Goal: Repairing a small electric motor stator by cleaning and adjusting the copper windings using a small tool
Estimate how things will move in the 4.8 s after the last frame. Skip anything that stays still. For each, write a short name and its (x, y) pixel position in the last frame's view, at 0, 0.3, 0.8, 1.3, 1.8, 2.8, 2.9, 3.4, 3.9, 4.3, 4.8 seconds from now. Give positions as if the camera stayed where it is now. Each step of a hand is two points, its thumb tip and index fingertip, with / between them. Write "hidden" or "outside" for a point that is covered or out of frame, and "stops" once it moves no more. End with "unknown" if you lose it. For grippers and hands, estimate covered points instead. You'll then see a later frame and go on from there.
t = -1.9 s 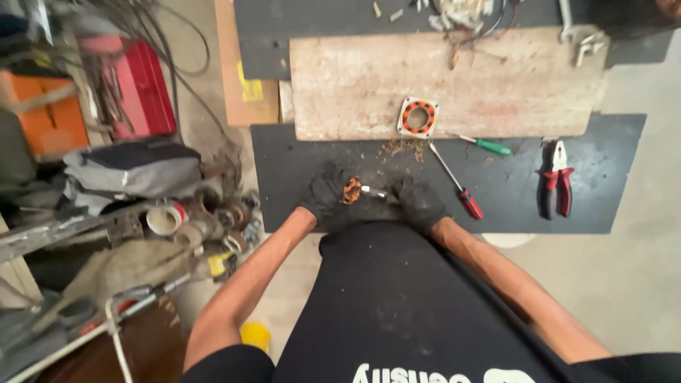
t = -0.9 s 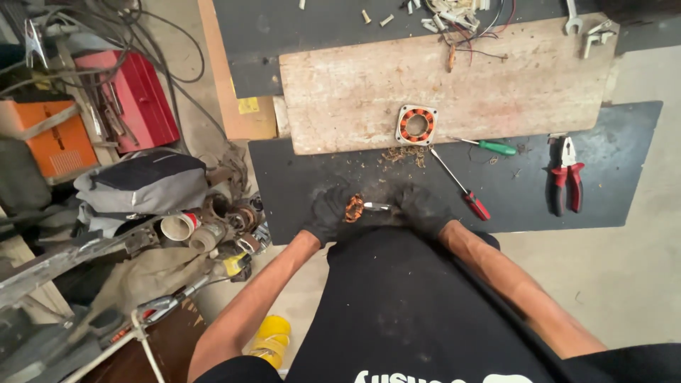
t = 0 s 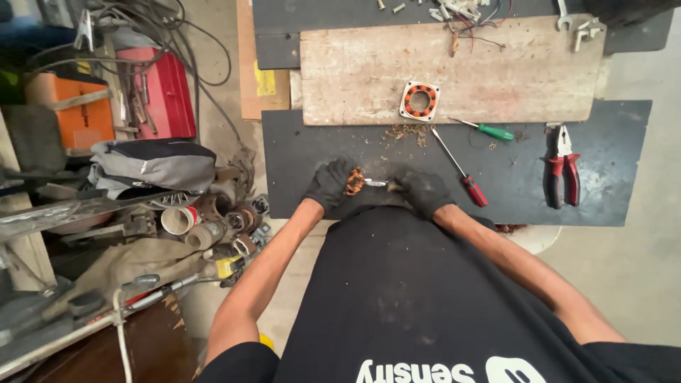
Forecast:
small knife: (385, 184) (383, 187) (385, 188) (385, 181) (385, 176) (385, 197) (385, 196) (384, 202) (385, 193) stops
left hand: (354, 190)/(353, 163) (353, 191)/(355, 165) (362, 198)/(359, 165) (351, 169)/(360, 153) (360, 172)/(353, 152) (349, 196)/(353, 172) (348, 191)/(356, 173) (364, 194)/(357, 171) (361, 190)/(355, 169) (358, 189)/(362, 172) (355, 197)/(358, 169)
right hand: (395, 192)/(396, 183) (394, 195)/(400, 188) (389, 197)/(397, 184) (389, 191)/(400, 176) (394, 172)/(392, 177) (389, 211)/(399, 196) (389, 211)/(396, 194) (390, 211)/(393, 198) (389, 205)/(393, 190) (398, 210)/(400, 196) (391, 207)/(399, 198)

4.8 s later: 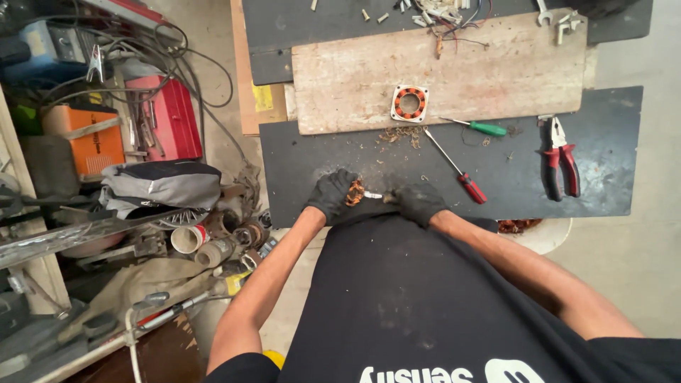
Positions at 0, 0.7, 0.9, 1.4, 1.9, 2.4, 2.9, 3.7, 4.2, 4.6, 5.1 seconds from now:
left hand: (354, 202)/(356, 175) (362, 197)/(357, 174) (361, 189)/(357, 171) (350, 166)/(357, 168) (357, 188)/(357, 177) (359, 190)/(358, 177) (362, 204)/(355, 174) (359, 185)/(354, 172) (357, 199)/(353, 177) (357, 205)/(355, 174) (362, 201)/(361, 174)

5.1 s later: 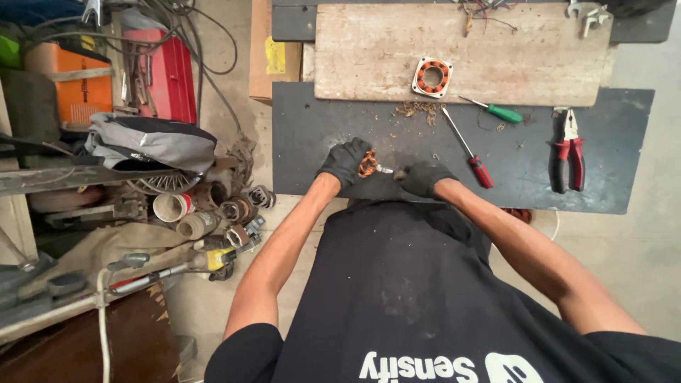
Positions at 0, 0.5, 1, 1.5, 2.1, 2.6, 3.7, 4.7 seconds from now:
small knife: (393, 172) (400, 175) (427, 169) (416, 156) (402, 167) (405, 166) (396, 169) (393, 171)
left hand: (366, 176)/(369, 148) (362, 175)/(366, 145) (370, 171)/(352, 144) (371, 154)/(352, 139) (363, 183)/(356, 156) (375, 188)/(374, 144) (371, 182)/(364, 149) (371, 182)/(363, 151)
right hand: (398, 182)/(408, 176) (400, 189)/(404, 189) (426, 189)/(432, 169) (420, 173)/(434, 152) (408, 184)/(414, 170) (411, 182)/(415, 170) (402, 181)/(404, 169) (401, 185)/(404, 169)

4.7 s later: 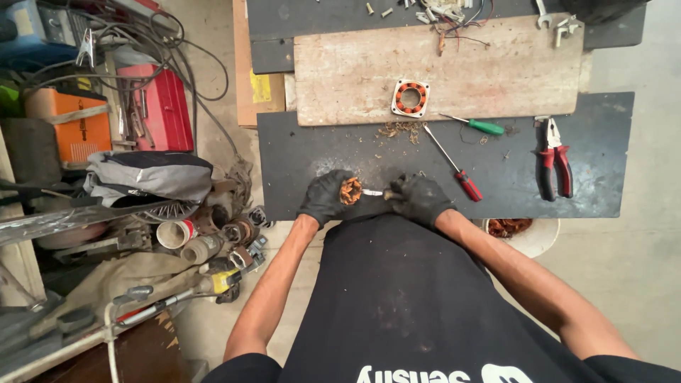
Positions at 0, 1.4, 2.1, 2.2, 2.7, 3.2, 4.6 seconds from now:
small knife: (382, 194) (385, 209) (382, 196) (382, 196) (379, 196) (381, 195) (380, 191)
left hand: (361, 206)/(352, 176) (360, 194)/(351, 180) (360, 202)/(348, 180) (358, 200)/(347, 180) (357, 200)/(349, 181) (366, 205)/(353, 180) (362, 190)/(351, 174)

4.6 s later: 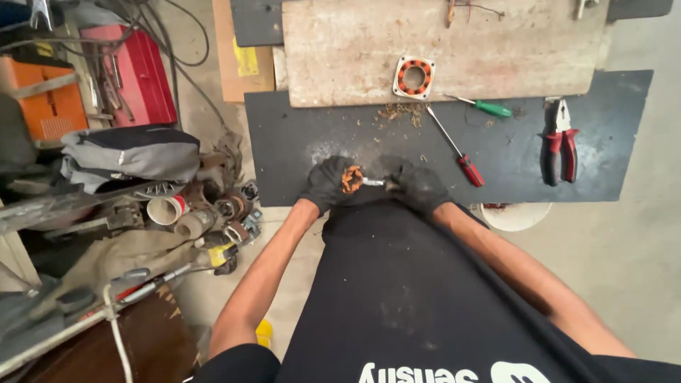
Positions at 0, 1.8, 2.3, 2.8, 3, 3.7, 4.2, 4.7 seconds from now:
small stator with loose copper windings: (351, 179) hidden hidden hidden (358, 171) (366, 172) stops
small knife: (383, 183) hidden hidden (396, 176) (391, 182) (398, 181) stops
right hand: (389, 196)/(393, 178) (479, 2)/outside outside (450, 4)/outside (402, 166)/(408, 147) (409, 195)/(408, 176) stops

